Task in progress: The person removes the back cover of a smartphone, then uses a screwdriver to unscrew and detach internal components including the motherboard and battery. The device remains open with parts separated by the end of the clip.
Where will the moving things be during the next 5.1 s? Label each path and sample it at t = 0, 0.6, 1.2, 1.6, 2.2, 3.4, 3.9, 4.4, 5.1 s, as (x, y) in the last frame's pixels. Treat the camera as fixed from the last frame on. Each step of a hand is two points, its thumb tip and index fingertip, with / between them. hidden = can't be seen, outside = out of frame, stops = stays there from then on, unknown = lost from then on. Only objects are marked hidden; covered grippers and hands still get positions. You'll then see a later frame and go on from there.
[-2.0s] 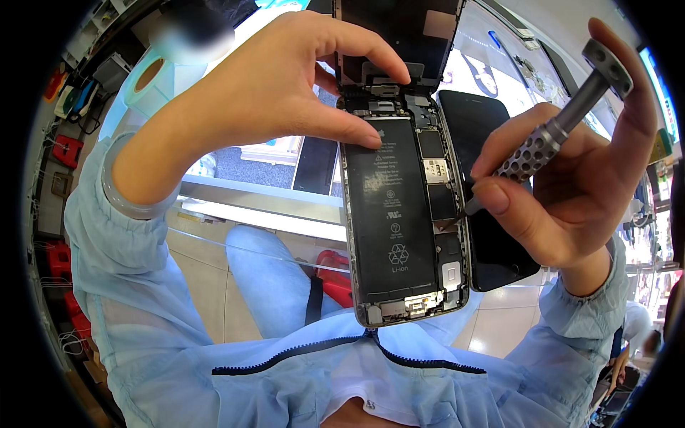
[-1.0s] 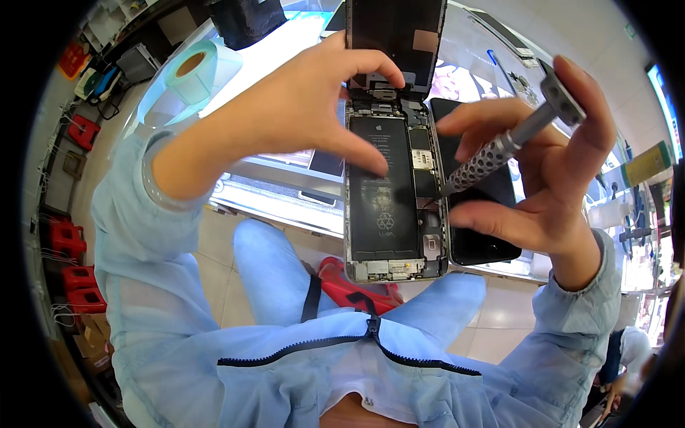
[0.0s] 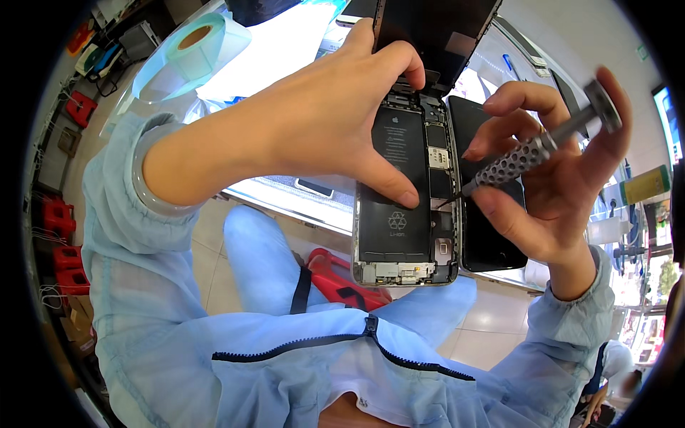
silver precision screwdriver: (538, 149) (544, 140) (536, 138) (544, 153) (536, 136) (542, 141) (538, 130) (538, 129) (572, 108)
left hand: (386, 184)/(412, 88) (388, 185)/(414, 87) (386, 186)/(415, 87) (386, 186)/(415, 87) (389, 187)/(423, 88) (390, 190)/(430, 89) stops
right hand: (488, 202)/(608, 60) (484, 180)/(612, 70) (489, 178)/(598, 52) (500, 193)/(616, 65) (497, 184)/(598, 51) (481, 184)/(610, 66) (486, 168)/(589, 52) (485, 167)/(584, 53) (525, 145)/(609, 51)

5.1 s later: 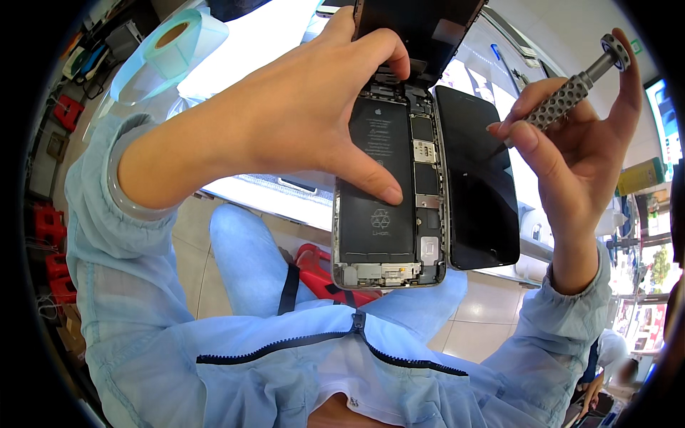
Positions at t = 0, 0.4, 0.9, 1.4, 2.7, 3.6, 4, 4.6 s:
silver precision screwdriver: (567, 96) (529, 116) (543, 115) (588, 57) (494, 237) (451, 194) (550, 66) (517, 182)
right hand: (516, 135)/(607, 39) (472, 159)/(590, 40) (486, 159)/(596, 36) (570, 60)/(578, 39) (451, 208)/(458, 185) (436, 208)/(438, 193) (530, 76)/(540, 85) (476, 146)/(475, 134)

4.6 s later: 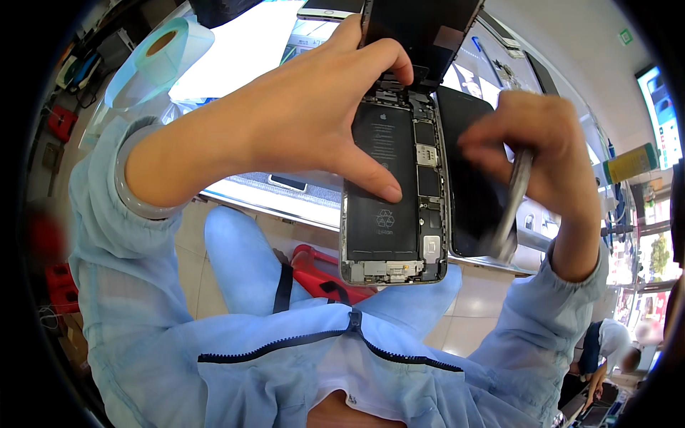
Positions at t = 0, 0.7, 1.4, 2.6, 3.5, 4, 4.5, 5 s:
silver precision screwdriver: (519, 182) (575, 173) (392, 180) (653, 150) (478, 169) (459, 159) (455, 179) (481, 160)
phone display assembly: (418, 30) (422, 30) (435, 23) (426, 23) (425, 11) (438, 12) (439, 16) (433, 16)
left hand: (371, 183)/(403, 82) (373, 182)/(416, 81) (384, 174)/(406, 84) (377, 192)/(408, 89) (361, 84)/(397, 82) (365, 78)/(396, 78) (361, 80)/(389, 79) (360, 80)/(388, 80)
right hand: (480, 148)/(479, 137) (475, 169)/(466, 174) (419, 191)/(403, 187) (628, 111)/(587, 61) (464, 131)/(468, 118) (453, 121)/(455, 110) (459, 137)/(454, 125) (469, 109)/(479, 103)

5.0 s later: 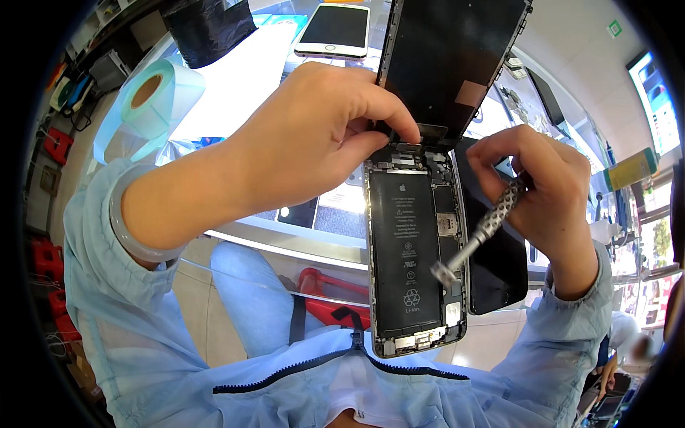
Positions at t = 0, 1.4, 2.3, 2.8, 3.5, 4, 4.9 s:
silver precision screwdriver: (493, 219) (484, 229) (463, 242) (485, 218) (547, 196) (540, 190) (557, 166)
phone display assembly: (448, 62) (443, 53) (443, 58) (437, 61) (432, 62) (434, 62) (418, 76)
right hand: (482, 163)/(494, 162) (474, 177)/(481, 172) (460, 182)/(454, 179) (474, 157)/(483, 157) (497, 129)/(504, 106) (489, 133)/(497, 111) (516, 100)/(512, 88)

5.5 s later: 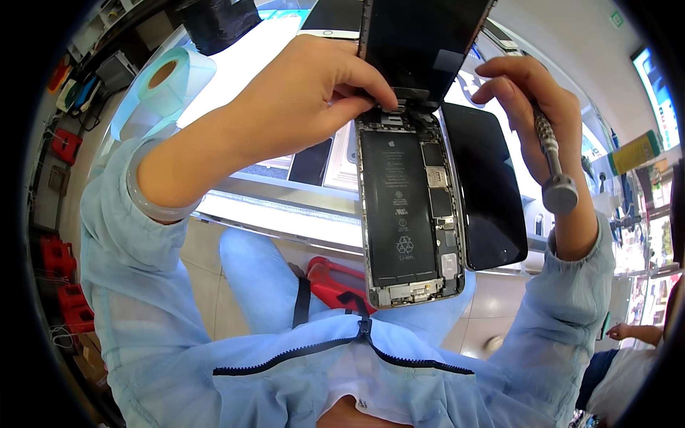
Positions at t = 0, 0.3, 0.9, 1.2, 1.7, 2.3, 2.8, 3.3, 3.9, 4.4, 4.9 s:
silver precision screwdriver: (548, 144) (526, 156) (532, 84) (522, 79) (514, 118) (594, 95) (629, 113) (561, 253) (584, 211) (560, 185) (595, 91)
phone display assembly: (421, 45) (404, 34) (367, 21) (381, 29) (386, 26) (368, 28) outside outside (370, 2) (377, 12) (374, 15)
metal tweezers: hidden hidden hidden hidden hidden hidden hidden hidden hidden (505, 128) (517, 59)
left hand: (358, 103)/(383, 104) (355, 92)/(381, 88) (354, 110)/(362, 62) (355, 130)/(365, 76) (357, 129)/(370, 74) (351, 125)/(362, 71) (340, 117)/(348, 62) (339, 118)/(350, 69) (356, 121)/(371, 71) (356, 122)/(369, 76) (354, 123)/(366, 78)
right hand: (486, 87)/(484, 75) (472, 105)/(472, 97) (458, 79)/(484, 90) (455, 60)/(485, 88) (447, 92)/(476, 110) (540, 43)/(525, 34) (598, 79)/(586, 74) (579, 231)/(582, 221) (596, 190)/(597, 164) (529, 149)/(537, 126) (553, 72)/(551, 47)

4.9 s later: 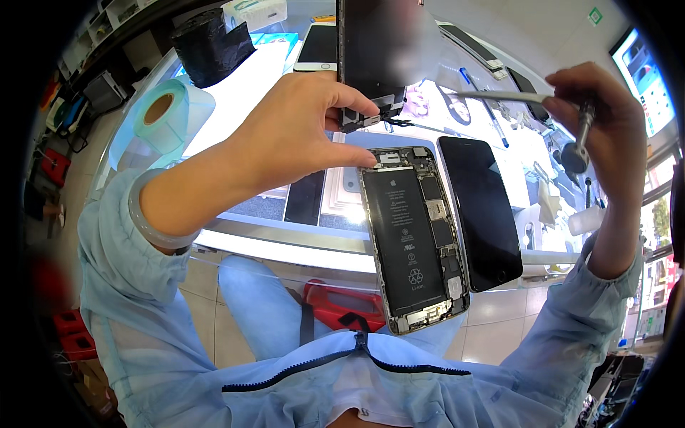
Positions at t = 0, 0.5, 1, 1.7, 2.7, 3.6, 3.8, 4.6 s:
silver precision screwdriver: (584, 126) (591, 90) (569, 62) (519, 64) (478, 200) (462, 209) (459, 208) (467, 232)
metal tweezers: (514, 97) (516, 68) (521, 96) (507, 95) (477, 200) (466, 204) (465, 205) (455, 195)
right hand: (546, 109)/(546, 85) (543, 80)/(558, 66) (542, 75)/(545, 68) (483, 76)/(501, 85) (447, 185)/(471, 184) (445, 188)/(460, 184) (449, 195)/(458, 183) (454, 212)/(453, 200)

